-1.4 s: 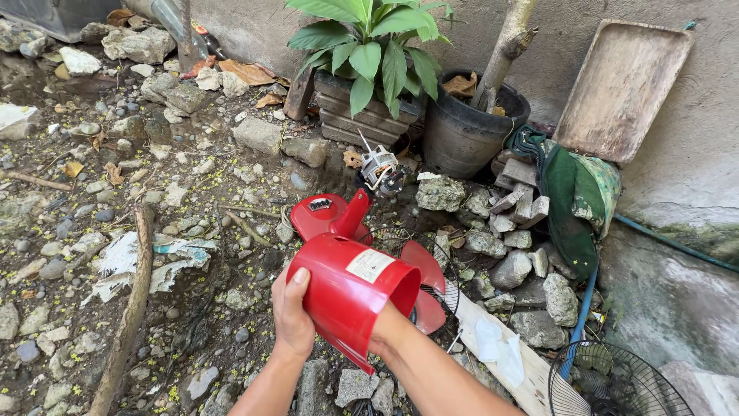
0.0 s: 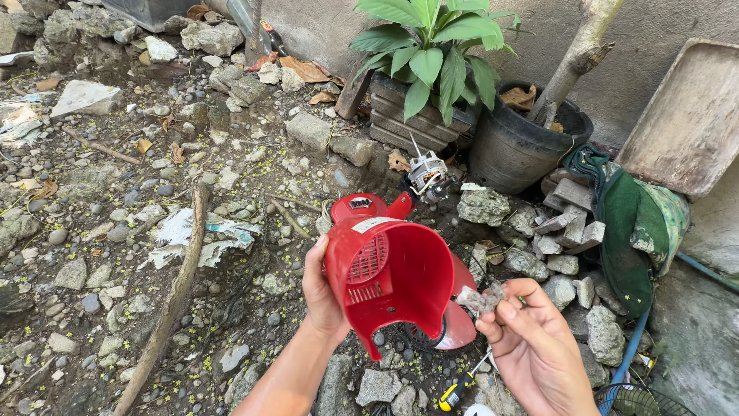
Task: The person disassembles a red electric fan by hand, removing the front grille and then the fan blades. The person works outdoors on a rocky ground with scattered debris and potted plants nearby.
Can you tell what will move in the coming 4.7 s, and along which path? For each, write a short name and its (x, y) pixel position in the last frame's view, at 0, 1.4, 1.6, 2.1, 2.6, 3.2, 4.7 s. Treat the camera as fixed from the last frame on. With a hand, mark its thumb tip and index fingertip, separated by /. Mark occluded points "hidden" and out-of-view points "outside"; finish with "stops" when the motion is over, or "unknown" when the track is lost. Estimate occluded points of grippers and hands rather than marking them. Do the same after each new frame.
small dirty crumpled wipe: (482, 300) hidden hidden (379, 254) hidden hidden hidden
left hand: (321, 235)/(363, 225) (337, 244)/(366, 245) stops
right hand: (511, 305)/(509, 290) (393, 316)/(391, 301) (382, 317)/(378, 272) (397, 312)/(389, 277) (384, 326)/(374, 308) (386, 313)/(392, 306) (394, 328)/(388, 279)

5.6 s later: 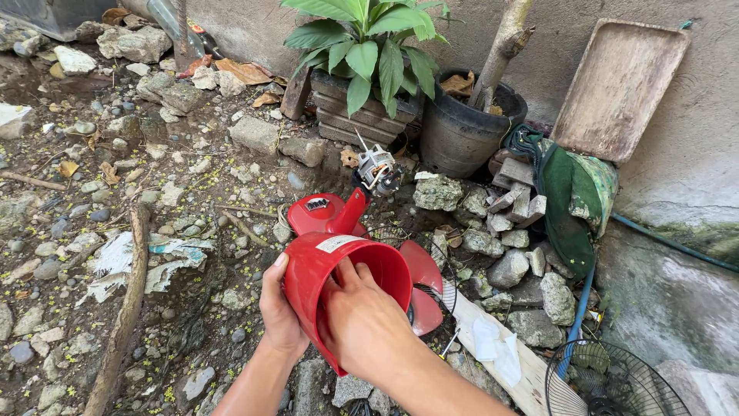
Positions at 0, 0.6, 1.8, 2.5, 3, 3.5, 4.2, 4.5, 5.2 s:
right hand: (327, 325)/(323, 284) (331, 321)/(326, 291) (321, 311)/(327, 261) (328, 314)/(314, 290) (334, 313)/(330, 284) (338, 314)/(332, 290) (348, 334)/(337, 308) (333, 331)/(316, 311) (321, 293)/(316, 285)

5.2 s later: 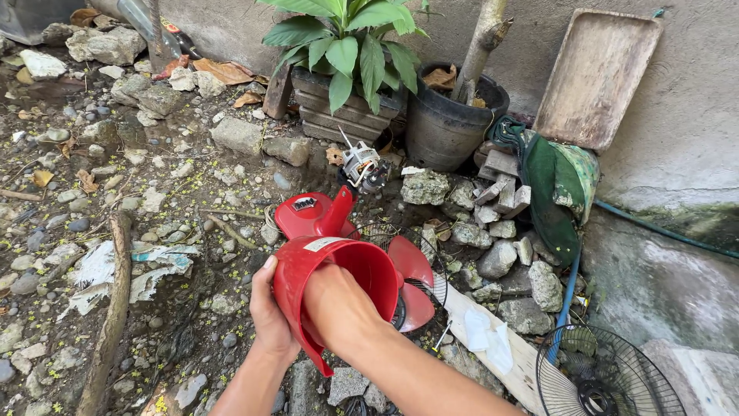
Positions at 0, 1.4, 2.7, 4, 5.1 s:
red plastic fan motor cover: (334, 297) (313, 286) (323, 292) (319, 296) (321, 290)
left hand: (268, 260)/(302, 251) (238, 257)/(277, 241) (258, 263)/(291, 253) (248, 264)/(286, 249) (251, 267)/(289, 248)
right hand: (308, 294)/(303, 286) (300, 285)/(294, 270) (330, 289)/(329, 284) (308, 307)/(308, 298) (316, 299)/(314, 293)

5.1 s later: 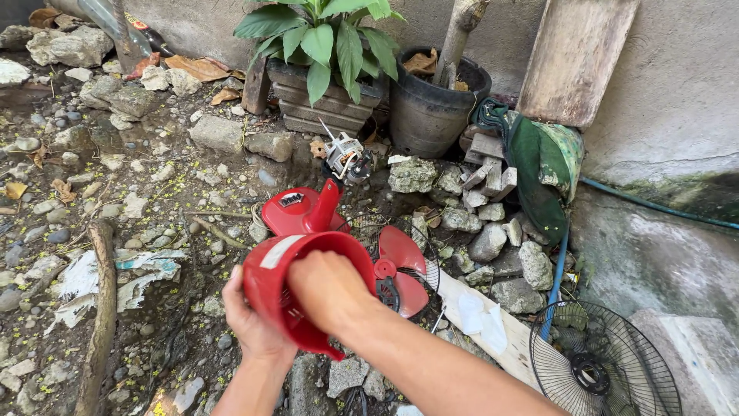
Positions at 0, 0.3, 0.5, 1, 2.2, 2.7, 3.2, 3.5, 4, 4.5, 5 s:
red plastic fan motor cover: (308, 289) (311, 287) (311, 288) (301, 300) (318, 295) (287, 308) (318, 303) (323, 290) (330, 280) (323, 279) (332, 302)
small dirty crumpled wipe: hidden hidden hidden (394, 240) (308, 260) (294, 257) hidden hidden hidden (287, 246) hidden
left hand: (233, 272)/(272, 249) (236, 271)/(276, 251) (235, 273)/(275, 249) (230, 260)/(274, 236) (236, 260)/(284, 242) (236, 264)/(279, 249) (252, 268)/(289, 263) (252, 267)/(286, 257) (260, 260)/(294, 251) (260, 271)/(286, 259) (285, 250)/(333, 266)
right hand: (304, 299)/(302, 292) (306, 278)/(307, 272) (303, 287)/(305, 286) (402, 250)/(405, 249) (316, 314)/(306, 264) (289, 307)/(282, 260) (281, 294)/(262, 281) (280, 306)/(261, 307) (284, 291)/(277, 291) (304, 239)/(297, 246) (317, 311)/(310, 295)

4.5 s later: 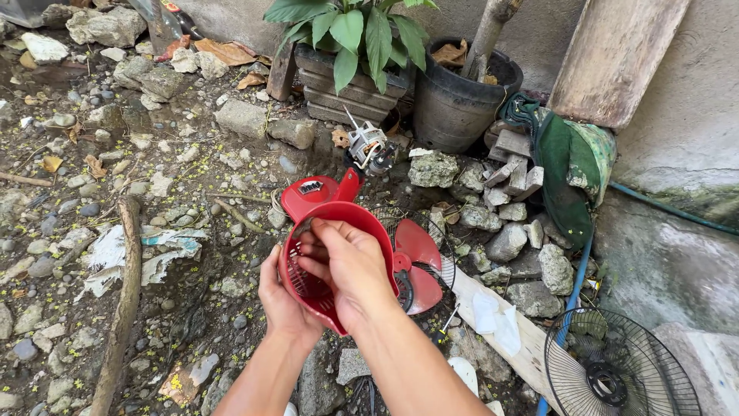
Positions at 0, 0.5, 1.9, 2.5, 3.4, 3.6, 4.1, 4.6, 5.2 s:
red plastic fan motor cover: (336, 266) (343, 290) (343, 273) (321, 259) (319, 255) (326, 255) (329, 254) (322, 253) (326, 262)
small dirty crumpled wipe: (303, 230) hidden hidden (318, 270) (368, 283) (349, 269) (331, 278) (313, 287) (342, 289)
left hand: (274, 253)/(300, 244) (300, 234)/(347, 254) (290, 247)/(321, 240) (264, 237)/(306, 225) (263, 232)/(299, 222) (276, 231)/(309, 221) (290, 232)/(297, 237) (270, 231)/(299, 225) (264, 232)/(322, 223)
right hand: (320, 224)/(312, 231) (328, 297)/(322, 281) (313, 273)/(306, 263) (334, 282)/(330, 270) (372, 294)/(364, 288) (367, 284)/(361, 273) (357, 288)/(359, 281) (350, 303)/(314, 295) (379, 318)/(349, 293)

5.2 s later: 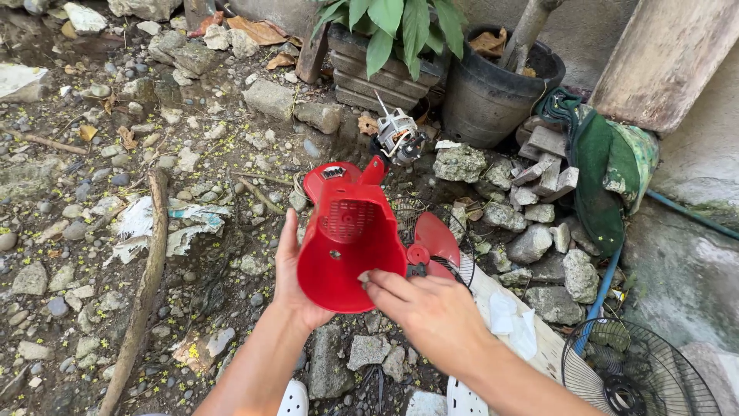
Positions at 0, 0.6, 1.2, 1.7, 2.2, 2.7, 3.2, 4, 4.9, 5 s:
red plastic fan motor cover: (350, 250) (357, 247) (383, 248) (397, 259) (382, 265) (392, 273) (385, 272) (395, 289) (401, 302) (397, 300)
small dirty crumpled wipe: (365, 278) (330, 281) (441, 294) (456, 256) (443, 252) (436, 249) (419, 281) (431, 279) (419, 282) (407, 311)
left hand: (290, 213)/(349, 209) (304, 218)/(341, 216) (404, 291)/(329, 211) (414, 304)/(359, 218) (402, 303)/(362, 226) (408, 316)/(377, 232) (401, 311)/(376, 230) (410, 330)/(391, 248) (415, 349)/(405, 257) (408, 346)/(400, 256)
right hand: (400, 312)/(371, 284) (348, 331)/(335, 283) (455, 305)/(450, 292) (468, 269)/(470, 254) (449, 261)/(447, 256) (455, 247)/(442, 239) (428, 292)/(422, 279) (439, 281)/(438, 271) (427, 289)/(428, 281) (421, 309)/(419, 303)

